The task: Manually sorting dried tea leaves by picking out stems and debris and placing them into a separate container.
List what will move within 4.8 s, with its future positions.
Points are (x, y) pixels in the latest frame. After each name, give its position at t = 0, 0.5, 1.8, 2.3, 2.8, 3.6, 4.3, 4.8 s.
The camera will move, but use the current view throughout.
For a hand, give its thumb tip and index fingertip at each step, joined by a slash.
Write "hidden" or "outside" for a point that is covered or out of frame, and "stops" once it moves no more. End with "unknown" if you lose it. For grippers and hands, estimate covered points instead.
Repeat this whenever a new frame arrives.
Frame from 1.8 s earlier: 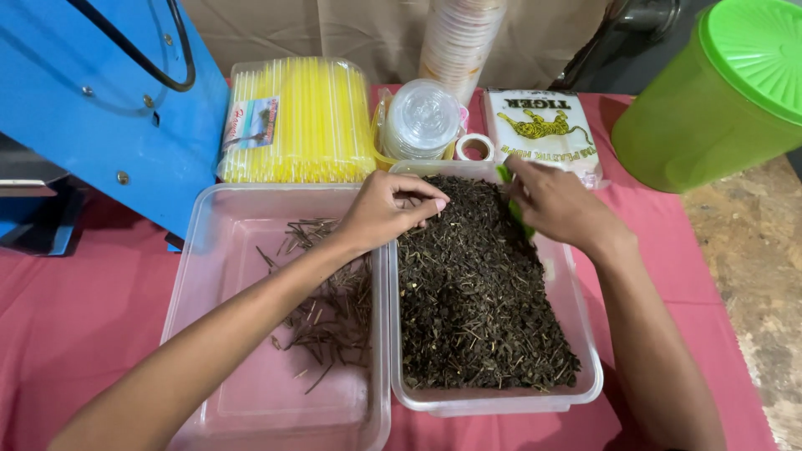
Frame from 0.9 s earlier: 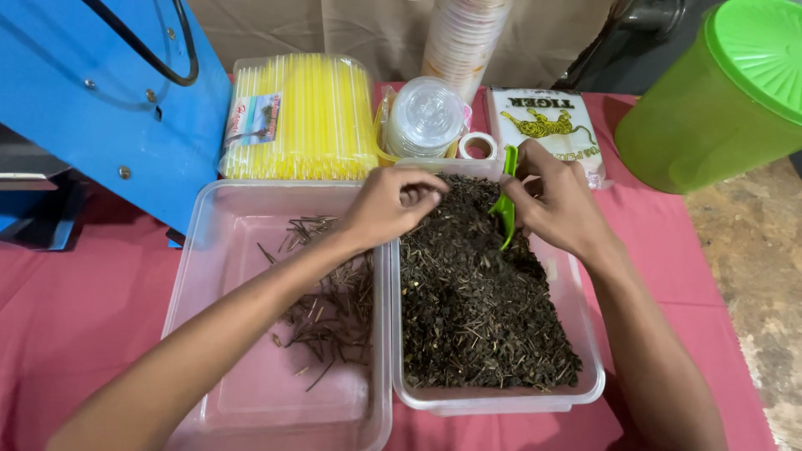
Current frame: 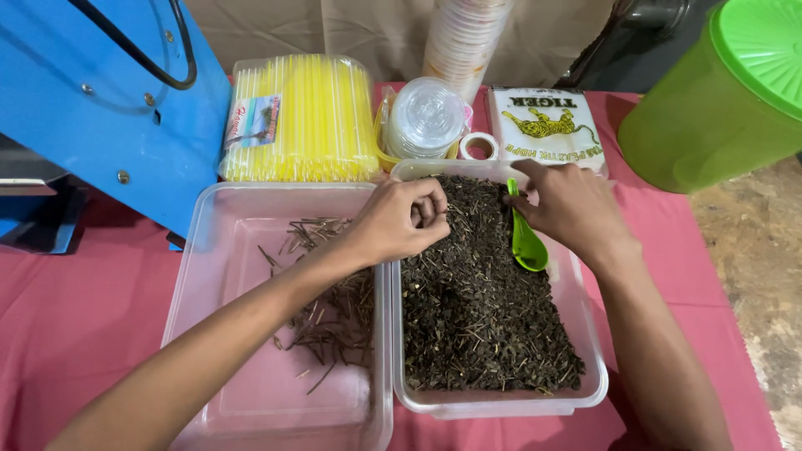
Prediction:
left hand: (444, 221)/(442, 221) (439, 203)/(446, 206) (442, 210)/(446, 188) (440, 192)/(443, 188) (443, 206)/(442, 196) (438, 194)/(445, 186) (436, 195)/(440, 181) (438, 200)/(444, 196)
right hand: (522, 203)/(513, 174) (469, 222)/(463, 214) (457, 204)/(451, 192) (469, 195)/(458, 190) (461, 215)/(455, 208) (457, 260)/(441, 249) (479, 235)/(471, 224) (476, 216)/(468, 208)

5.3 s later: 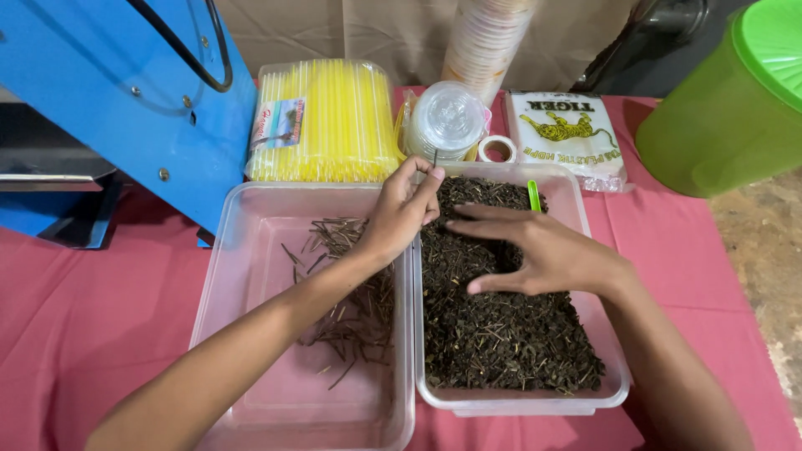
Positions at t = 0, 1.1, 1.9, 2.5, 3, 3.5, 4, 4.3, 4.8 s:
thin dark tea stem: (435, 159) (456, 176) (452, 176) (427, 169) (432, 173) (436, 175) (439, 177) stops
left hand: (439, 173)/(446, 178) (460, 188)/(460, 196) (453, 190)/(455, 196) (431, 182)/(439, 194) (434, 185)/(440, 196) (438, 186)/(442, 199) (444, 189)/(446, 203) stops
right hand: (463, 292)/(443, 228) (482, 209)/(461, 203) (509, 207)/(496, 206) (474, 212)/(464, 199) (439, 215)/(437, 203) (467, 242)/(457, 241) (493, 303)/(485, 231) (492, 326)/(465, 231) (506, 236)/(487, 202)

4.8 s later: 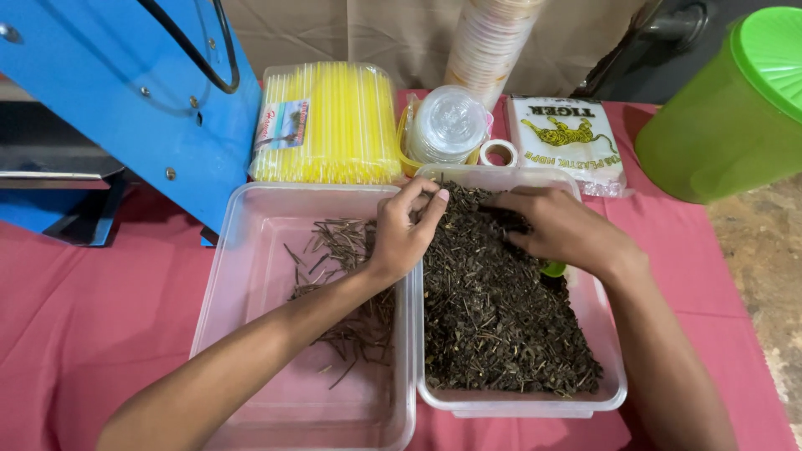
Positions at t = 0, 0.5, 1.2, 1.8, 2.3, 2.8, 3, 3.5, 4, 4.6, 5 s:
thin dark tea stem: (441, 182) (442, 183) (444, 183) (447, 185) (447, 186) (447, 186) (447, 185) (454, 187) (460, 173) (465, 186) (462, 183)
left hand: (445, 193)/(446, 208) (447, 195)/(447, 207) (450, 194)/(452, 207) (453, 199)/(452, 210) (451, 199)/(453, 210) (450, 197)/(451, 210) (449, 197)/(451, 212) (457, 202)/(454, 210) (456, 185)/(458, 193) (460, 199)/(470, 196) (461, 196)/(466, 199)
right hand: (506, 237)/(487, 204) (466, 246)/(462, 227) (483, 231)/(479, 222) (520, 280)/(535, 274) (487, 217)/(485, 206) (465, 248)/(464, 242) (459, 288)/(453, 237) (471, 229)/(463, 223) (467, 246)/(460, 212) (466, 253)/(450, 233) (469, 240)/(463, 229)

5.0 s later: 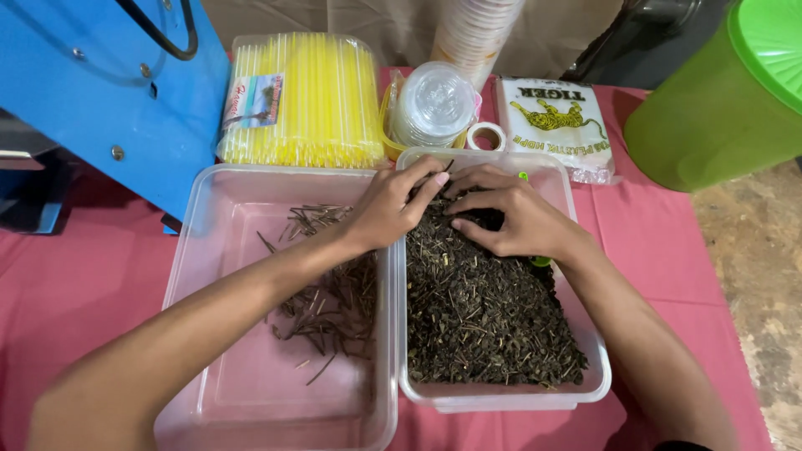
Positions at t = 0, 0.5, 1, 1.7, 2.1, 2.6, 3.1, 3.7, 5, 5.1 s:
thin dark tea stem: (447, 167) (446, 156) (440, 151) (441, 158) (444, 163) (449, 170) (450, 174) (457, 184) (463, 192) (461, 192)
left hand: (446, 181)/(452, 184) (445, 166)/(448, 173) (443, 159)/(444, 170) (442, 168)/(443, 181) (444, 174)/(445, 184) (447, 180)/(447, 189) (448, 185)/(447, 191) (445, 193)/(453, 186) (454, 199)/(461, 198) (454, 199)/(459, 197)
right hand: (455, 227)/(448, 215) (455, 233)/(441, 200) (438, 293)/(408, 247) (456, 204)/(449, 184) (453, 221)/(444, 196) (446, 253)/(447, 234) (464, 201)/(463, 195) (474, 191)/(466, 167) (471, 199)/(470, 195) (471, 198)/(469, 193)

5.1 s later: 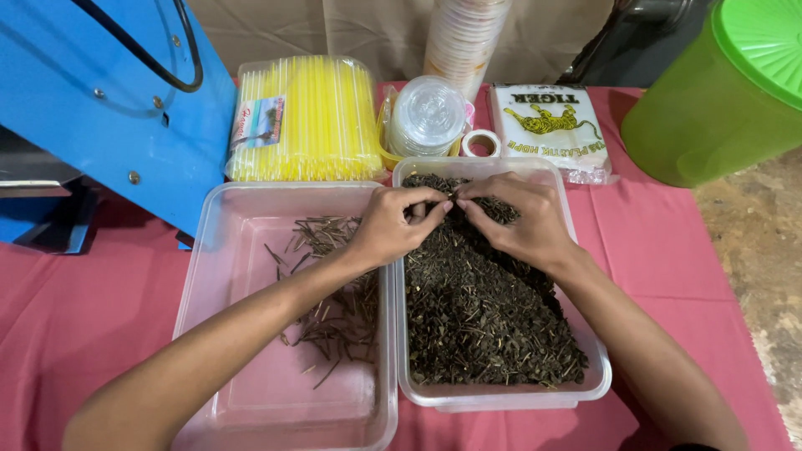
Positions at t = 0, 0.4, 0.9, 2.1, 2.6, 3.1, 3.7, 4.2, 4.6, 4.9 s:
green plastic scoop: (510, 182) (510, 182) (510, 182) (510, 182) (510, 182) (510, 182) (510, 182) (528, 237) (531, 186) (517, 169)
left hand: (446, 206)/(451, 204) (445, 210)/(451, 208) (448, 211)/(455, 207) (445, 214)/(452, 212) (443, 215)/(452, 213) (443, 214)/(446, 218) (444, 217)/(445, 219) (448, 218)/(451, 214) (447, 218)/(452, 214) (446, 217)/(446, 219)
right hand: (462, 205)/(459, 200) (460, 203)/(455, 188) (461, 209)/(452, 204) (460, 212)/(454, 206) (457, 210)/(451, 206) (503, 188)/(482, 175) (526, 227)/(502, 180) (517, 243)/(523, 238) (522, 176)/(535, 175) (521, 185)/(522, 174)

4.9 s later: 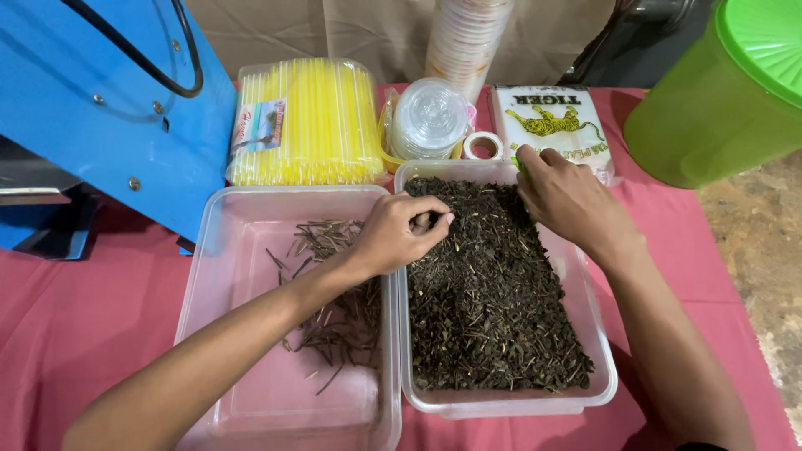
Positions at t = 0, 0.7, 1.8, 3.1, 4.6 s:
green plastic scoop: (521, 173) (509, 182) (533, 173) (521, 208) (534, 236)
right hand: (525, 187)/(526, 176) (500, 200)/(493, 185) (544, 165)/(542, 156) (513, 209)/(510, 182) (525, 201)/(518, 173)

